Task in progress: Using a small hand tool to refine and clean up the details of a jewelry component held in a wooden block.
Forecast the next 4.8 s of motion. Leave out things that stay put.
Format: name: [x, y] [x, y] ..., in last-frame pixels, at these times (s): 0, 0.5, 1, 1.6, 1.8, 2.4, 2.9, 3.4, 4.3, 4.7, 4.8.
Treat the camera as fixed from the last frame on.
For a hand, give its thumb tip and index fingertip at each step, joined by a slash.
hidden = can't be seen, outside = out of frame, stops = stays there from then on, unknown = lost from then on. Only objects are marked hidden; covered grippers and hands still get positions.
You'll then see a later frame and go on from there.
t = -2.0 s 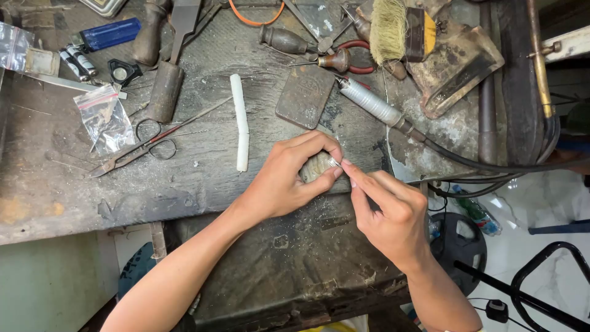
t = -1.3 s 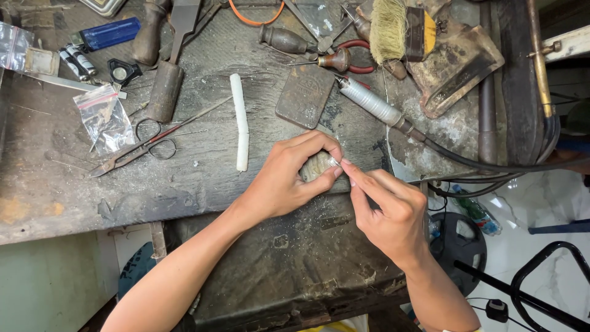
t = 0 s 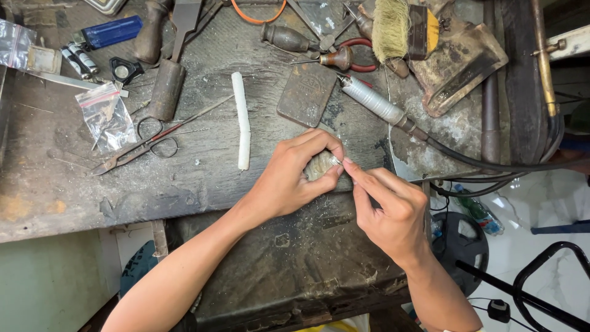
small silver ring: [335, 160] [334, 161] [336, 162] [335, 161] [335, 162] [335, 162] [334, 160] [325, 146] [321, 148] [325, 152] [325, 152]
awl with round reddish wooden handle: [336, 59] [336, 59] [336, 59] [336, 59] [336, 59] [336, 59] [336, 59] [336, 59] [382, 106] [372, 191] [371, 192]
thin red-handled pick tool: [354, 178] [353, 181] [355, 182] [351, 180] [352, 181] [353, 183] [384, 168] [372, 156] [390, 156] [399, 156] [399, 156]
left hand: [339, 169]/[342, 160] [338, 167]/[344, 160] [340, 170]/[342, 159] [341, 168]/[342, 159] [340, 168]/[342, 161] [339, 168]/[343, 161] [336, 168]/[342, 155] [322, 149]/[333, 134] [319, 153]/[325, 141] [319, 152]/[328, 150] [320, 152]/[327, 150]
right hand: [362, 173]/[343, 166] [360, 178]/[339, 169] [365, 179]/[342, 165] [364, 176]/[341, 171] [363, 177]/[342, 172] [361, 182]/[339, 169] [375, 165]/[354, 162] [358, 160]/[345, 154] [374, 102]/[363, 85] [355, 186]/[343, 164] [355, 178]/[342, 158]

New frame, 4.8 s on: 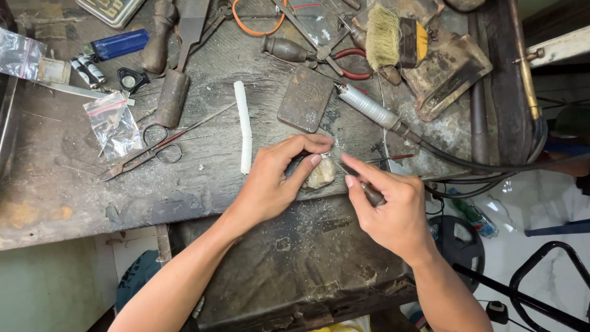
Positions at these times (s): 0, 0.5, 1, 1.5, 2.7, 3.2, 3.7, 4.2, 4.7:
awl with round reddish wooden handle: [370, 192] [364, 185] [361, 185] [360, 185] [356, 182] [354, 181] [346, 175] stops
left hand: [320, 155]/[327, 153] [317, 154]/[326, 150] [315, 154]/[325, 148] [316, 154]/[324, 149] [317, 158]/[321, 157] [318, 158]/[317, 160] stops
right hand: [353, 180]/[341, 160] [345, 169]/[333, 165] [342, 167]/[329, 166] [343, 165]/[331, 167] [342, 164]/[331, 171] [340, 163]/[330, 171] [339, 164]/[331, 172] [339, 161]/[338, 174] [336, 163]/[342, 181]

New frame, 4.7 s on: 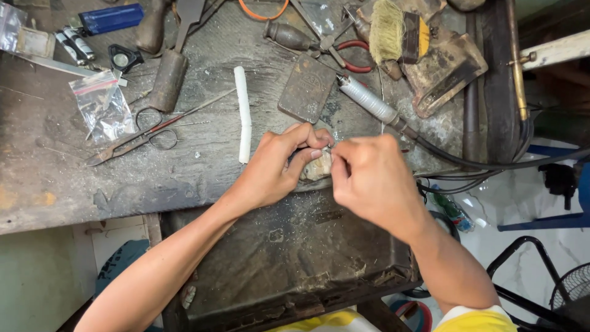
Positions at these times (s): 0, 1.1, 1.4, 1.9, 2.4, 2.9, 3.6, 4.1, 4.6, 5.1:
right hand: [338, 155]/[342, 173] [343, 157]/[326, 161] [343, 155]/[328, 160] [345, 155]/[328, 159] [343, 154]/[332, 161] [343, 153]/[346, 171] [338, 155]/[344, 173] [341, 155]/[344, 174] [340, 156]/[340, 176] [339, 148]/[349, 169]

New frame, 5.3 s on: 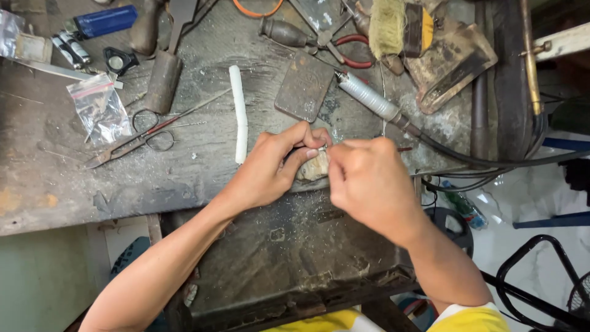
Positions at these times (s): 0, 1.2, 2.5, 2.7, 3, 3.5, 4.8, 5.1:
awl with round reddish wooden handle: [346, 162] [355, 168] [351, 167] [352, 165] [351, 164] [351, 162] [356, 172] [356, 171]
right hand: [336, 152]/[343, 176] [339, 155]/[326, 162] [337, 157]/[335, 173] [334, 156]/[340, 174] [338, 157]/[339, 178] [334, 157]/[338, 174] [337, 156]/[322, 162] [337, 155]/[322, 162]

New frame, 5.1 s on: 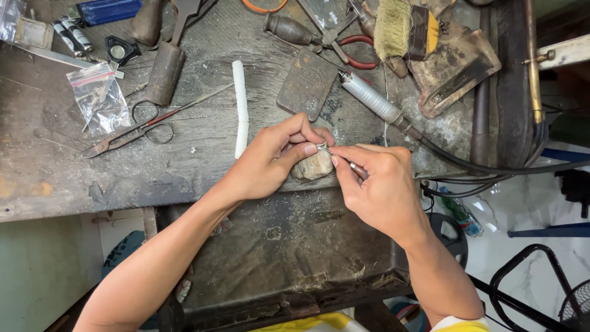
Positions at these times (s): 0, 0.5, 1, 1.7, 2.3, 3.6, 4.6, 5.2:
awl with round reddish wooden handle: [358, 170] [357, 168] [357, 161] [356, 159] [349, 167] [353, 155] [360, 169] [359, 169]
right hand: [339, 152]/[324, 159] [341, 153]/[327, 159] [338, 153]/[336, 161] [336, 154]/[336, 165] [339, 152]/[340, 171] [334, 150]/[343, 163] [341, 155]/[327, 158] [341, 154]/[327, 156]

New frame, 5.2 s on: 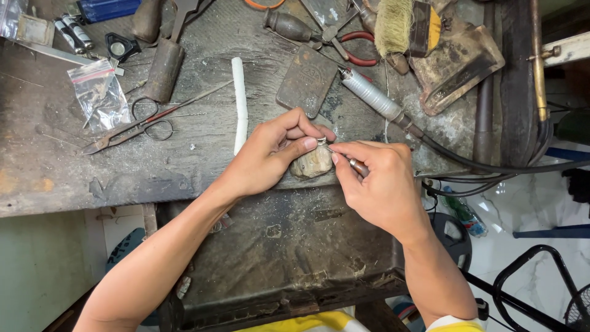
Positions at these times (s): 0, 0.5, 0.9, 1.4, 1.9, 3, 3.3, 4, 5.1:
small silver ring: [322, 140] [320, 141] [318, 137] [313, 134] [311, 134] [310, 135] [311, 136] [311, 134] [336, 148]
awl with round reddish wooden handle: [358, 166] [375, 148] [374, 111] [373, 70] stops
thin red-handled pick tool: hidden hidden hidden [352, 157] [331, 117] [351, 131] [350, 132] [345, 132] [356, 149]
left hand: [315, 143]/[320, 139] [316, 140]/[325, 138] [314, 141]/[316, 128] [311, 142]/[314, 115] [309, 141]/[305, 111] [313, 142]/[305, 111] [314, 144]/[307, 111] [314, 144]/[312, 119] [334, 155]/[343, 144]
right hand: [340, 151]/[326, 153] [350, 139]/[343, 131] [364, 67]/[345, 51] [355, 158]/[346, 156] [347, 120]/[333, 117] [362, 140]/[349, 133] [358, 136]/[347, 133] [357, 136]/[346, 135] [372, 154]/[358, 151]

